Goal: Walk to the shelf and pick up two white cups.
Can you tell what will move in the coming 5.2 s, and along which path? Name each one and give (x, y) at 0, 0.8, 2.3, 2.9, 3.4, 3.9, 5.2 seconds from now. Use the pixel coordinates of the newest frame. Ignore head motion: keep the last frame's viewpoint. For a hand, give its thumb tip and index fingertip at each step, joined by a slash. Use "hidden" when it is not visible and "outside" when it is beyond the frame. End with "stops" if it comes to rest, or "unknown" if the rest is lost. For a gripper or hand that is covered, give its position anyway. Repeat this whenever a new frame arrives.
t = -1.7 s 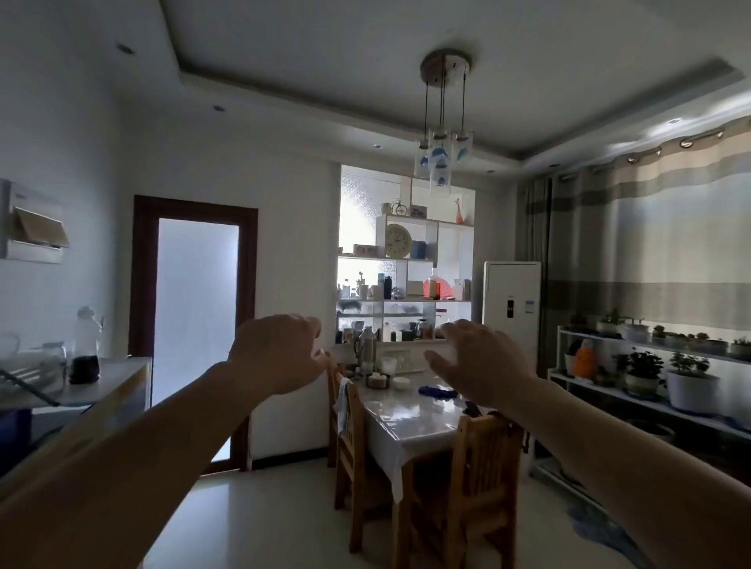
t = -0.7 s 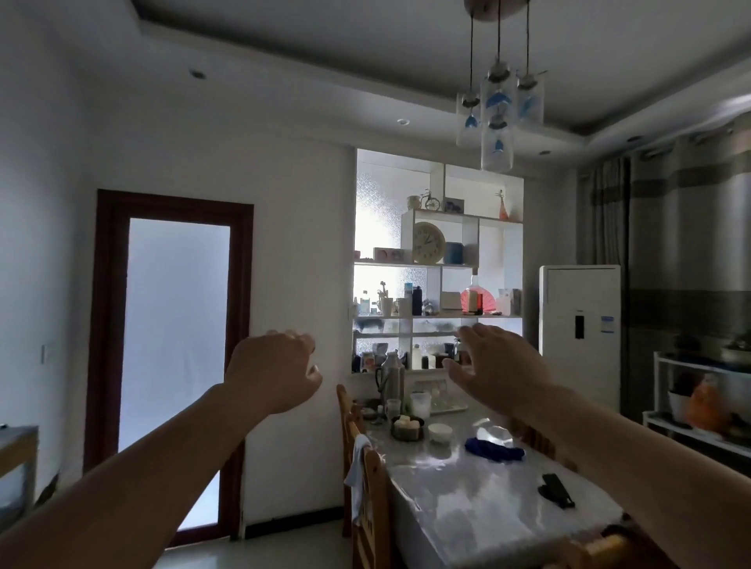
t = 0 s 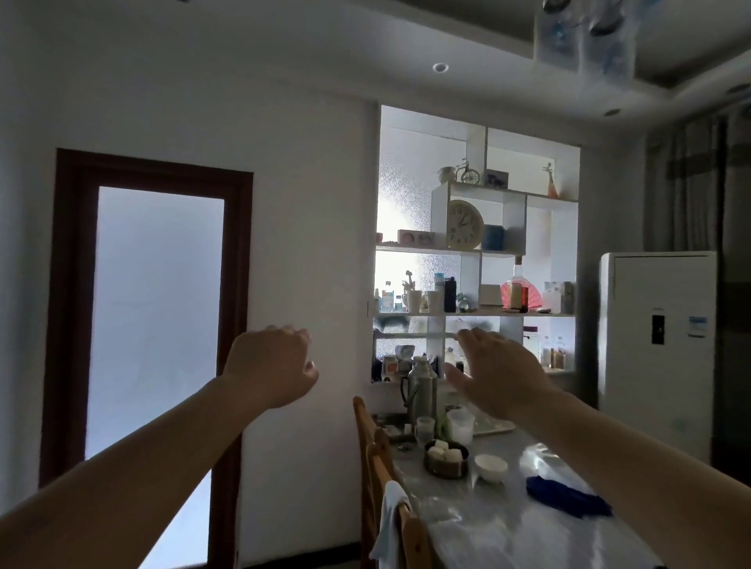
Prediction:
left hand: (316, 354)/(306, 337) (333, 316)/(330, 308) (367, 306)/(368, 303) (397, 303)/(397, 300) (402, 302)/(403, 299) (408, 304)/(407, 304) (411, 304)/(406, 301)
right hand: (441, 360)/(455, 336) (386, 315)/(395, 304) (387, 306)/(396, 299) (409, 307)/(417, 303) (412, 305)/(419, 303) (419, 303)/(424, 300) (422, 299)/(426, 298)

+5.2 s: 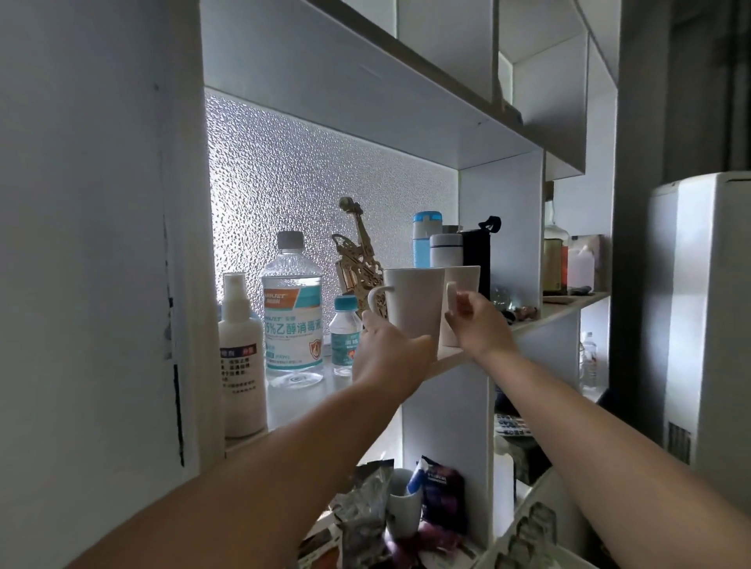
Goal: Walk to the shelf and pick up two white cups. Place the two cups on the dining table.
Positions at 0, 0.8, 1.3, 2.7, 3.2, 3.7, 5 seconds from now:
white cup: (414, 312) (415, 314) (415, 315) (573, 379) outside outside hidden
white cup with yellow logo: (460, 305) (458, 307) (457, 306) (684, 366) outside hidden hidden
small clear bottle with teal cap: (345, 338) (339, 332) (333, 347) (333, 347) hidden hidden hidden
left hand: (425, 339)/(381, 321) (406, 306)/(388, 308) (396, 285)/(389, 297) (547, 351)/(540, 375) outside outside unknown
right hand: (445, 306)/(449, 298) (465, 301)/(467, 297) (466, 295)/(465, 295) (716, 367)/(711, 366) outside unknown

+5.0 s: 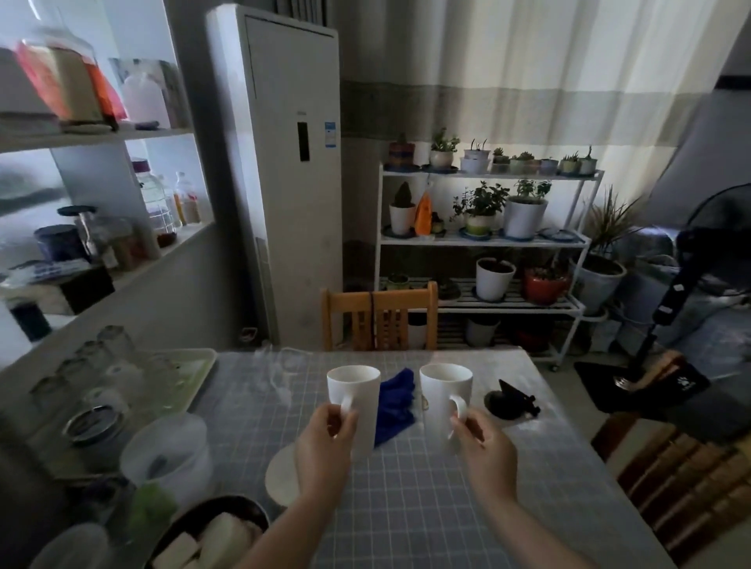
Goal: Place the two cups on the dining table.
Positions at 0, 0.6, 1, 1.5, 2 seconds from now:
white cup: (354, 407) (373, 463) (369, 479) (369, 485) (368, 498)
white cup with yellow logo: (446, 405) (439, 462) (437, 477) (440, 482) (444, 495)
left hand: (352, 409)/(354, 418) (373, 471)/(373, 478) (371, 490)/(372, 495) (373, 507)/(374, 511) (383, 542)/(379, 548)
right hand: (454, 419)/(451, 419) (444, 477)/(441, 476) (442, 495)/(439, 496) (445, 511)/(441, 508) (447, 543)/(445, 546)

